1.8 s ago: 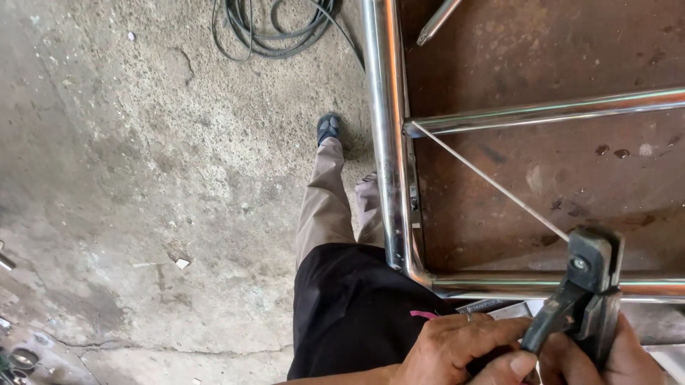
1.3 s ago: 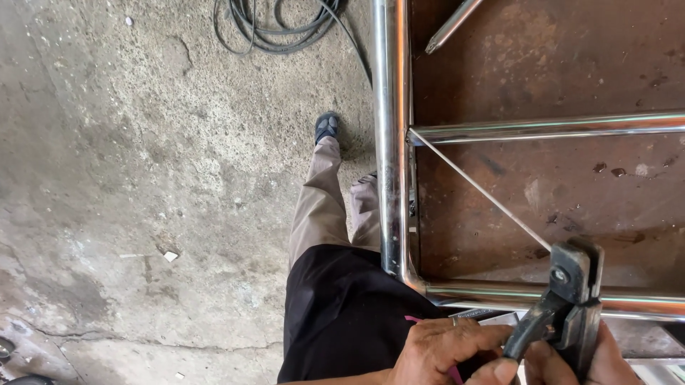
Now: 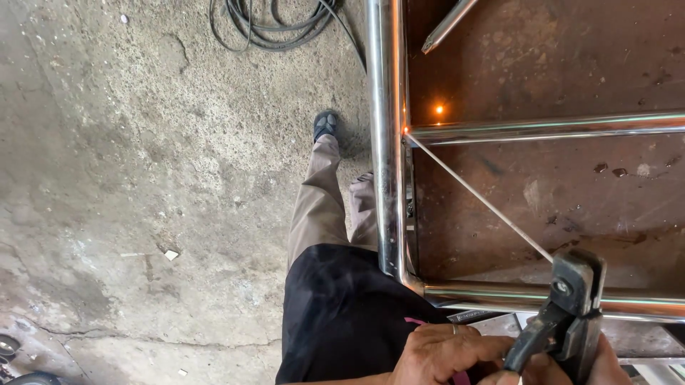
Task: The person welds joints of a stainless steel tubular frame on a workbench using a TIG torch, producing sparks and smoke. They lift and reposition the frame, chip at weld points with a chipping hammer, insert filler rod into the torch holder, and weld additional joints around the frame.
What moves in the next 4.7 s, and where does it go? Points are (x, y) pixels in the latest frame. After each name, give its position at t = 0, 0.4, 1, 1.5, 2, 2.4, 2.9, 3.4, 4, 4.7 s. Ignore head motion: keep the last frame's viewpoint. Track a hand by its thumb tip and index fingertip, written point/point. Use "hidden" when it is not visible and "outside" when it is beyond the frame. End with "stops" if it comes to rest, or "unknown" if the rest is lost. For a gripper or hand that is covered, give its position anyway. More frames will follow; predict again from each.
black electrode holder with welding rod: (570, 310) (576, 309) (566, 312) (569, 316) (563, 311) (568, 317) (561, 314) (561, 310) (558, 316) (559, 335)
left hand: (514, 379)/(519, 346) (496, 383)/(519, 348) (510, 381)/(513, 348) (505, 379)/(512, 351) (492, 378)/(507, 349) (499, 376)/(510, 351) (505, 381)/(510, 352) (493, 372)/(501, 347) (500, 379)/(502, 354) (474, 376)/(482, 359)
right hand: (534, 369)/(545, 319) (551, 359)/(535, 328) (525, 356)/(544, 322) (535, 369)/(542, 315) (533, 365)/(532, 320) (543, 355)/(541, 317) (526, 359)/(547, 322) (565, 318)/(532, 321) (523, 365)/(538, 327) (536, 361)/(524, 345)

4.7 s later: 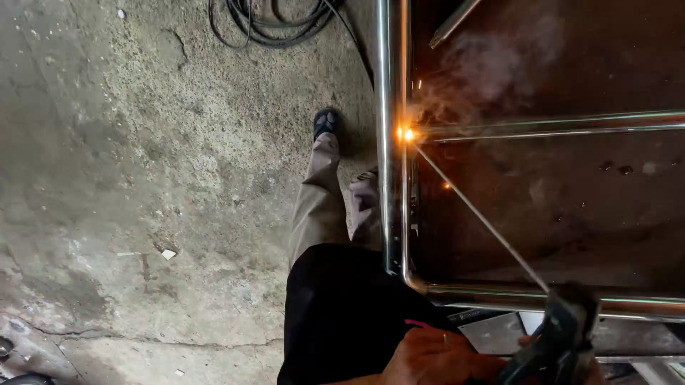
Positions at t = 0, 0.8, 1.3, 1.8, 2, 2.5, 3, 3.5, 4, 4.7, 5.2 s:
black electrode holder with welding rod: (563, 334) (488, 329) (486, 324) (494, 332) (492, 329) (489, 324) (494, 329) (492, 325) (494, 329) (491, 322) (510, 353)
left hand: (482, 376)/(490, 358) (446, 372)/(444, 360) (444, 367)/(442, 355) (452, 376)/(451, 357) (452, 374)/(451, 360) (451, 368)/(447, 356) (453, 373)/(452, 358) (452, 368)/(448, 356) (456, 377)/(456, 356) (453, 368)/(451, 351) outside/(461, 364)
right hand: (538, 360)/(526, 345) (459, 344)/(480, 326) (457, 340)/(476, 325) (461, 344)/(480, 322) (461, 344)/(480, 322) (460, 342)/(478, 316) (464, 346)/(483, 319) (461, 341)/(476, 318) (461, 346)/(479, 317) (460, 344)/(473, 315) (472, 359)/(476, 344)

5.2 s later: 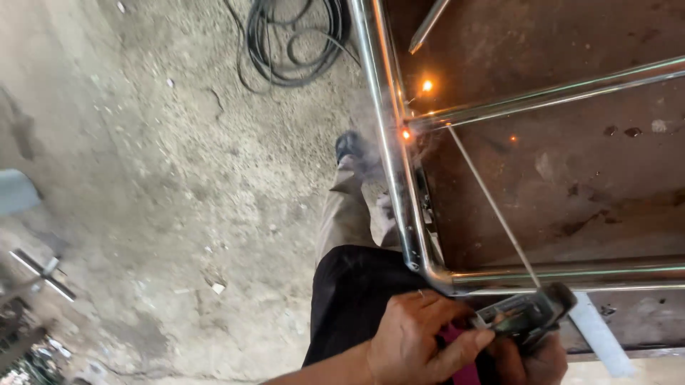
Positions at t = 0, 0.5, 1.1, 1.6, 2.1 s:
black electrode holder with welding rod: (530, 314) outside outside outside (356, 359)
black cloth rag: hidden outside outside (413, 110) (420, 109)
left hand: (483, 332)/(469, 315) outside outside (396, 179)/(401, 167) (320, 191)/(320, 179)
right hand: (505, 338)/(505, 322) (481, 380)/(487, 377) (350, 384)/(336, 380) (335, 381)/(344, 378) (364, 360)/(348, 359)

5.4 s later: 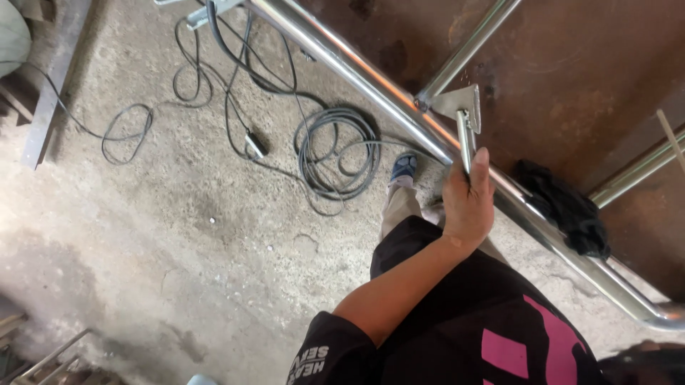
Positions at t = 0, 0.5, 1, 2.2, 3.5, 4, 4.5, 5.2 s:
black electrode holder with welding rod: hidden hidden hidden (575, 216) (551, 210) (548, 207) (555, 211) (548, 207)
steel chipping hammer: (463, 126) (428, 144) (431, 141) (538, 96) stops
left hand: (480, 158)/(483, 181) (420, 165)/(456, 184) (416, 161)/(454, 181) (506, 249)/(522, 246) (491, 232)/(504, 234) (492, 235)/(504, 227) (496, 239)/(505, 235) (492, 232)/(505, 228)

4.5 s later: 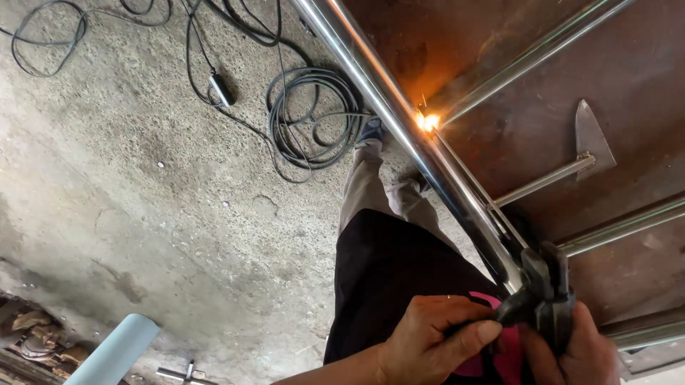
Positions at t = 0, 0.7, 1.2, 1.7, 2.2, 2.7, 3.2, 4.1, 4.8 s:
right hand: (531, 334)/(536, 305) (520, 328)/(532, 316) (531, 329)/(537, 301) (525, 325)/(536, 310) (528, 334)/(535, 306) (526, 324)/(534, 309) (518, 328)/(524, 312) (516, 328)/(530, 311) (524, 324)/(533, 307)

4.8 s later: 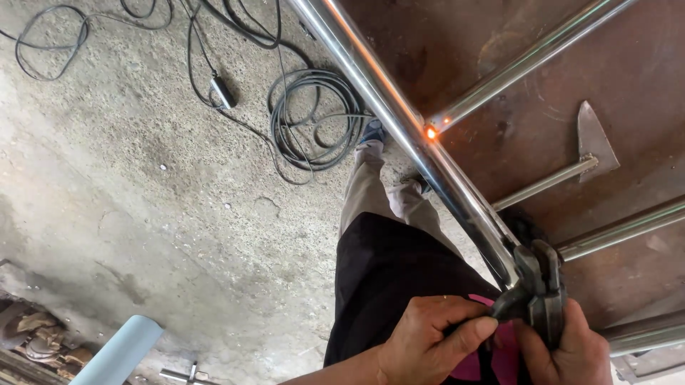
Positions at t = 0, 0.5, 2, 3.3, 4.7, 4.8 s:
black electrode holder with welding rod: (538, 292) (581, 312) outside outside outside outside
black cloth rag: (521, 227) (521, 227) (464, 144) (446, 133) stops
steel chipping hammer: (568, 170) (568, 170) (568, 170) (556, 322) (564, 307) (560, 300)
left hand: (490, 328)/(495, 324) (509, 334)/(516, 322) (413, 151)/(431, 117) (542, 333)/(510, 298) (549, 310)/(524, 276) (546, 305)/(524, 271)
right hand: (527, 327)/(536, 311) (543, 337)/(554, 312) outside outside outside outside

